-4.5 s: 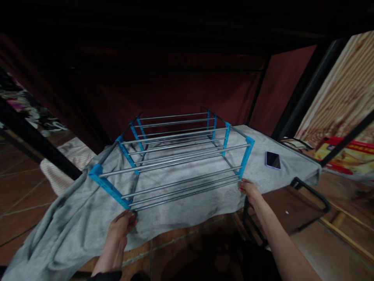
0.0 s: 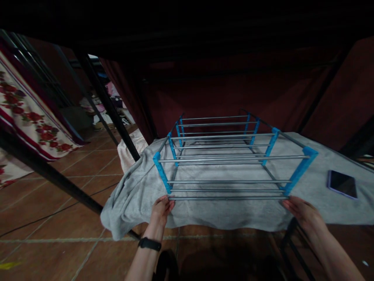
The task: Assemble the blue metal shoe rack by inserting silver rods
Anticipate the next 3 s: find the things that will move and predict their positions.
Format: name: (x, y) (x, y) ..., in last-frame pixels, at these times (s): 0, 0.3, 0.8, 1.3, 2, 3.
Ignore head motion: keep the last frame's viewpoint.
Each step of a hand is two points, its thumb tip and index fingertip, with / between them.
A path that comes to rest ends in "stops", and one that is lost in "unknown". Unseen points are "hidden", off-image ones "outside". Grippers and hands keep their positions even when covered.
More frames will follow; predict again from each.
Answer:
silver metal rod: (223, 198) (224, 198) (206, 194) (196, 181) (207, 194) (227, 197)
left hand: (169, 200)/(167, 197) (170, 196)/(170, 195) (191, 190)/(190, 191) (211, 194)/(211, 189) (198, 198)/(203, 194) (184, 199)/(187, 197)
right hand: (289, 200)/(293, 199) (287, 201)/(291, 198) (272, 202)/(275, 198) (234, 228)/(233, 228) (266, 192)/(263, 188) (279, 195)/(286, 195)

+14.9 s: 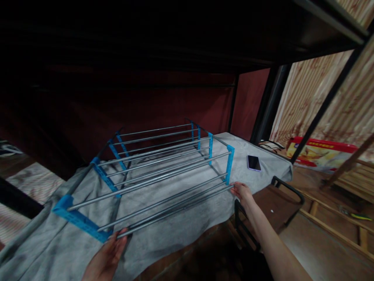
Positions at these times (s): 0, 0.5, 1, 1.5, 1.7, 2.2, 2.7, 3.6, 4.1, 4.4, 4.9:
silver metal rod: (184, 207) (179, 214) (171, 223) (171, 223) (166, 225) (157, 230) (154, 228) (164, 200) (180, 212) (180, 219) (184, 218)
left hand: (118, 237)/(118, 233) (133, 238)/(132, 236) (145, 236)/(143, 236) (150, 234)/(148, 234) (153, 233)/(150, 232) (153, 233)/(151, 232) (159, 231)/(158, 227) (167, 235)/(168, 224) (162, 239)/(168, 225) (156, 247)/(168, 227) (152, 245)/(160, 233)
right hand: (233, 184)/(235, 183) (231, 189)/(233, 187) (229, 196)/(231, 193) (226, 197)/(229, 193) (223, 198)/(226, 194) (216, 219)/(218, 219) (211, 245)/(209, 238) (199, 252)/(195, 249) (203, 217)/(197, 212) (209, 201)/(206, 199) (219, 199)/(218, 196)

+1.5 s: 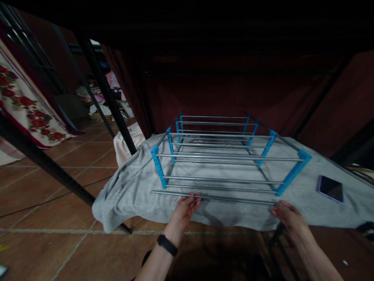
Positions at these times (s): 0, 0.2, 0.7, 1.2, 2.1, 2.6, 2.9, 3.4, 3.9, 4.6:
silver metal rod: (210, 197) (206, 197) (199, 197) (197, 194) (213, 176) (223, 193) (222, 199) (223, 200) (224, 200) (224, 197)
left hand: (194, 196)/(193, 195) (197, 196)/(195, 195) (199, 196)/(197, 195) (206, 197)/(203, 194) (211, 203)/(212, 196) (204, 204)/(210, 198) (198, 207)/(209, 199) (195, 204)/(202, 200) (194, 202)/(199, 200) (182, 195)/(187, 195)
right hand: (275, 205)/(280, 203) (271, 205)/(274, 202) (255, 219)/(257, 222) (242, 238)/(240, 231) (230, 235)/(226, 231) (247, 208)/(239, 201) (257, 198)/(252, 194) (265, 203)/(264, 199) (275, 203)/(274, 199) (284, 204)/(292, 200)

